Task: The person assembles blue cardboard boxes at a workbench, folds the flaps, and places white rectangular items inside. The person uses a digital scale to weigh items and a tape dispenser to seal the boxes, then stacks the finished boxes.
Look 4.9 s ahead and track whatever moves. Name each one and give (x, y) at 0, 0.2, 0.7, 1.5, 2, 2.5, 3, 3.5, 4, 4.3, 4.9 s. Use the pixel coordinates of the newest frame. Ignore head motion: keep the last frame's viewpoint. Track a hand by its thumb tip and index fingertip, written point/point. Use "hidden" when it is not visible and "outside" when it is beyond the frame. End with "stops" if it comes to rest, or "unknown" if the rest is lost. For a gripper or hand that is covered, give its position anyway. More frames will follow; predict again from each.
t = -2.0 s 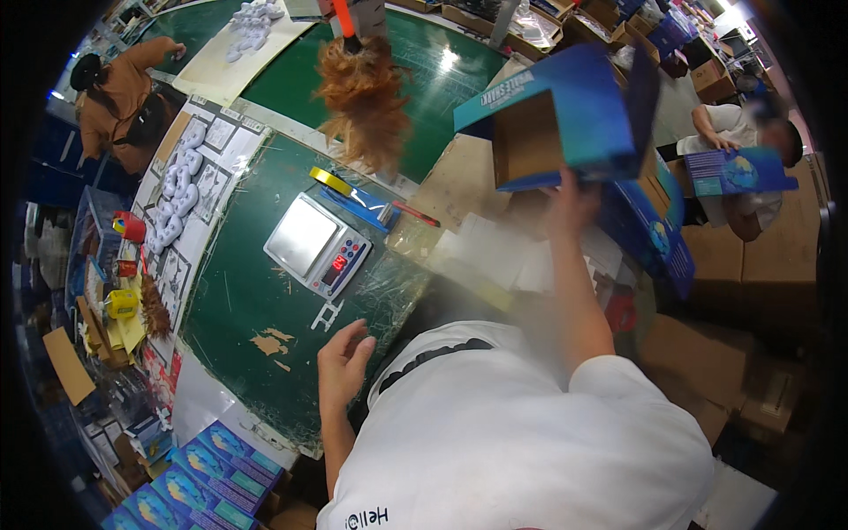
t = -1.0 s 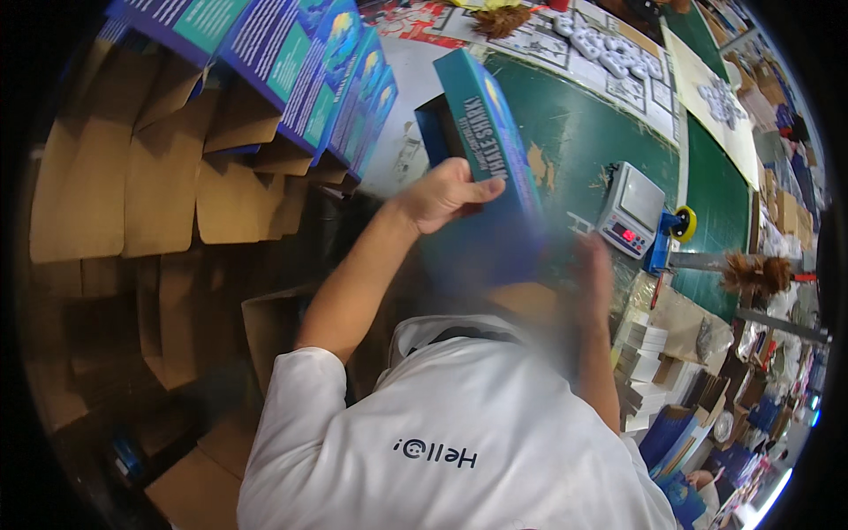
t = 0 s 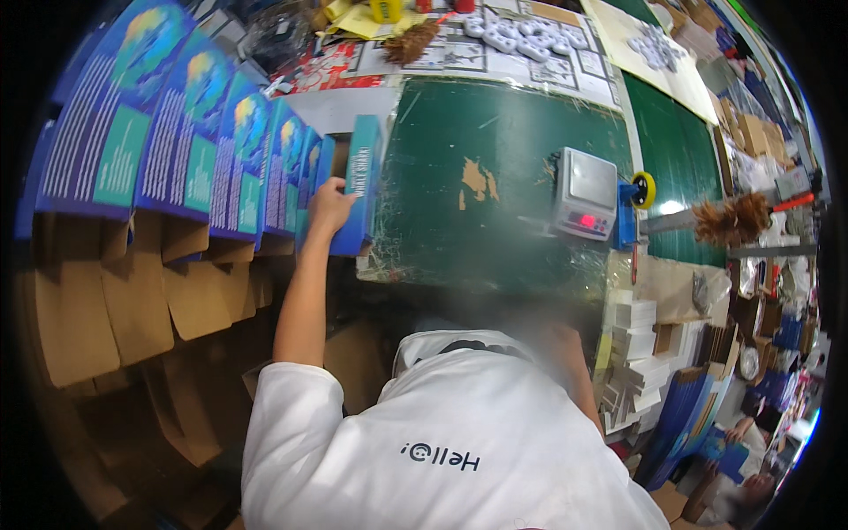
blue whale shark box: hidden hidden (708, 402) (700, 408) (712, 403) (706, 334) (599, 240) (575, 272) (515, 303) (481, 283) (539, 236)
white cardboard strip: hidden hidden (732, 377) (718, 384) (717, 365) (709, 314) (562, 215) (538, 283) (511, 340) (429, 344) hidden
left hand: (355, 195)/(345, 187) (339, 191)/(324, 177) (359, 181)/(332, 158) (493, 248)/(489, 233) (572, 278)/(574, 264) (606, 357)/(620, 332) (487, 237)/(473, 222) (513, 282)/(494, 274) (499, 330)/(501, 341) (445, 328)/(453, 326) (453, 299)/(453, 274)
right hand: (540, 333)/(541, 322) (552, 329)/(555, 322) (616, 322)/(616, 317) (678, 408)/(697, 408) (703, 411)/(722, 406) (608, 368)/(669, 346) (641, 239)/(646, 241) (581, 259)/(590, 231) (541, 309)/(534, 255) (541, 297)/(544, 236) (590, 258)/(635, 203)

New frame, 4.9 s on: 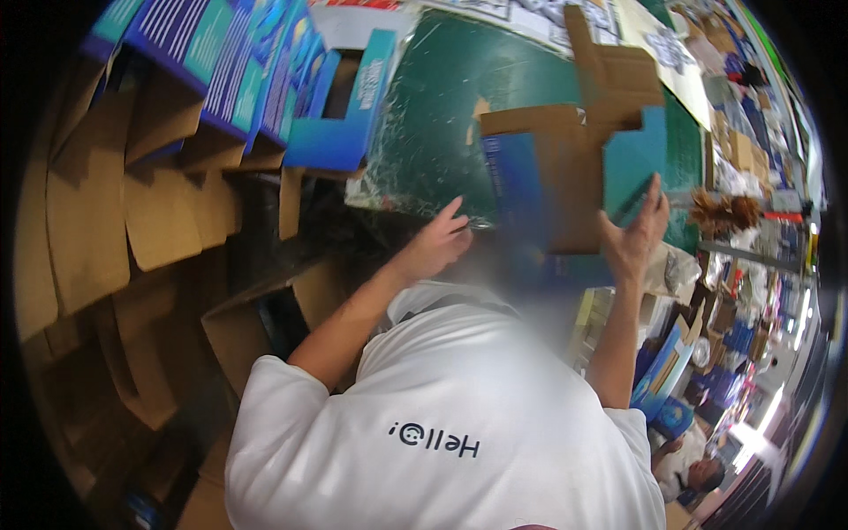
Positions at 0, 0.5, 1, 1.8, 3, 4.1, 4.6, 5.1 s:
blue whale shark box: (579, 179) (567, 39) (524, 117) (557, 147) (572, 140) (570, 136) (579, 134) (568, 150)
left hand: (461, 233)/(455, 208) (466, 36)/(505, 30) (508, 114)/(502, 119) (521, 113)/(542, 101) (525, 189)/(564, 174) (530, 186)/(550, 163) (543, 190)/(573, 163) (592, 126)/(585, 98)
right hand: (605, 213)/(659, 173) (596, 123)/(652, 66) (543, 190)/(561, 152) (598, 137)/(584, 108) (635, 216)/(631, 214) (602, 208)/(594, 208) (568, 182)/(580, 170) (506, 194)/(532, 178)

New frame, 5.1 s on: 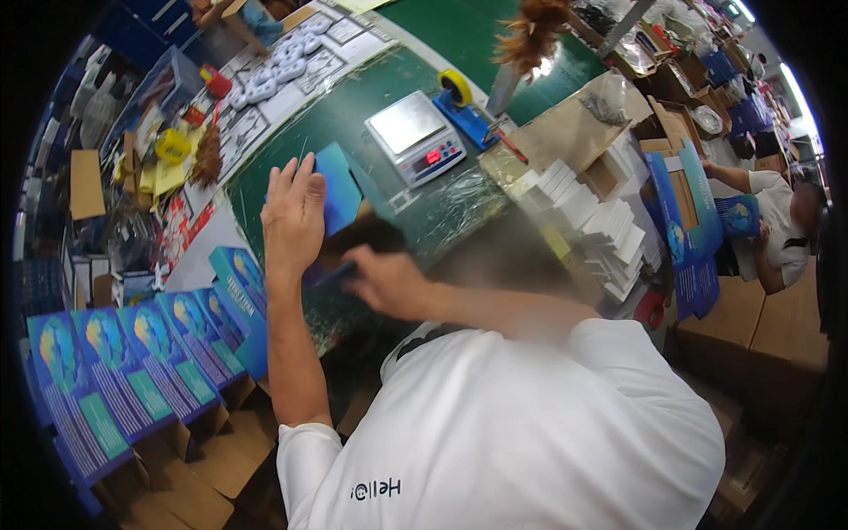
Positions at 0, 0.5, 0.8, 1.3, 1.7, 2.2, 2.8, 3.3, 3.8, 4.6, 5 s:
blue whale shark box: (342, 212) (362, 211) (362, 211) (353, 212) (347, 206) (352, 208) (344, 225) (331, 216) (342, 231) (326, 217) (371, 247)
left hand: (324, 183)/(308, 162) (333, 197)/(314, 170) (332, 203)/(310, 175) (346, 226)/(325, 171) (356, 213)/(328, 157) (349, 216)/(334, 193) (289, 249)/(287, 217) (301, 241)/(271, 221) (312, 230)/(269, 214) (375, 268)/(348, 264) (356, 266)/(350, 270)
right hand: (347, 290)/(350, 259) (486, 116)/(489, 125) (493, 123)/(495, 131) (471, 158)/(469, 160) (362, 183)/(352, 163) (442, 157)/(444, 154) (495, 125)/(496, 128) (476, 138)/(471, 145) (286, 228)/(289, 207) (281, 178)/(285, 173) (421, 205)/(416, 206)

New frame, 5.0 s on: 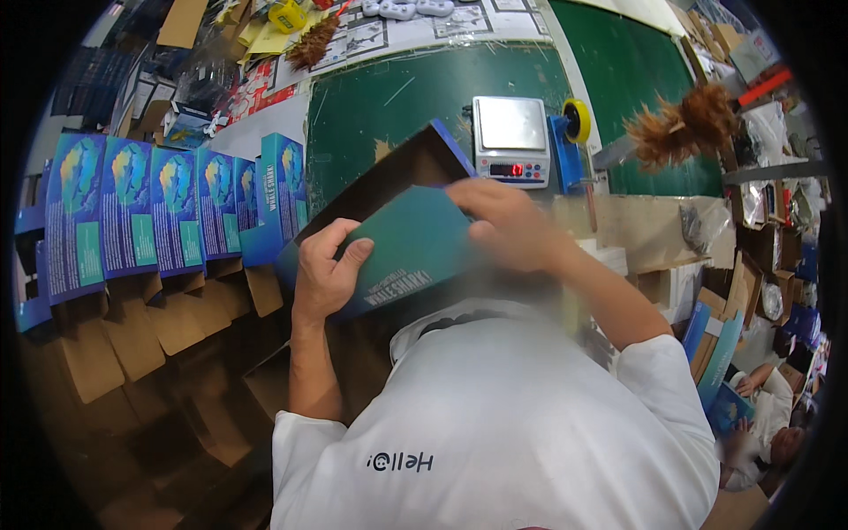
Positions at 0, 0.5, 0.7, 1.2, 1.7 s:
blue whale shark box: (398, 232) (417, 297) (408, 297) (367, 318) (329, 320)
left hand: (375, 239)/(369, 238) (428, 299)/(426, 297) (418, 363)/(415, 338) (334, 306)/(330, 250) (314, 282)/(307, 270)
right hand: (463, 228)/(461, 220) (474, 302)/(471, 278) (483, 348)/(478, 318) (464, 355)/(445, 347) (343, 251)/(343, 242)

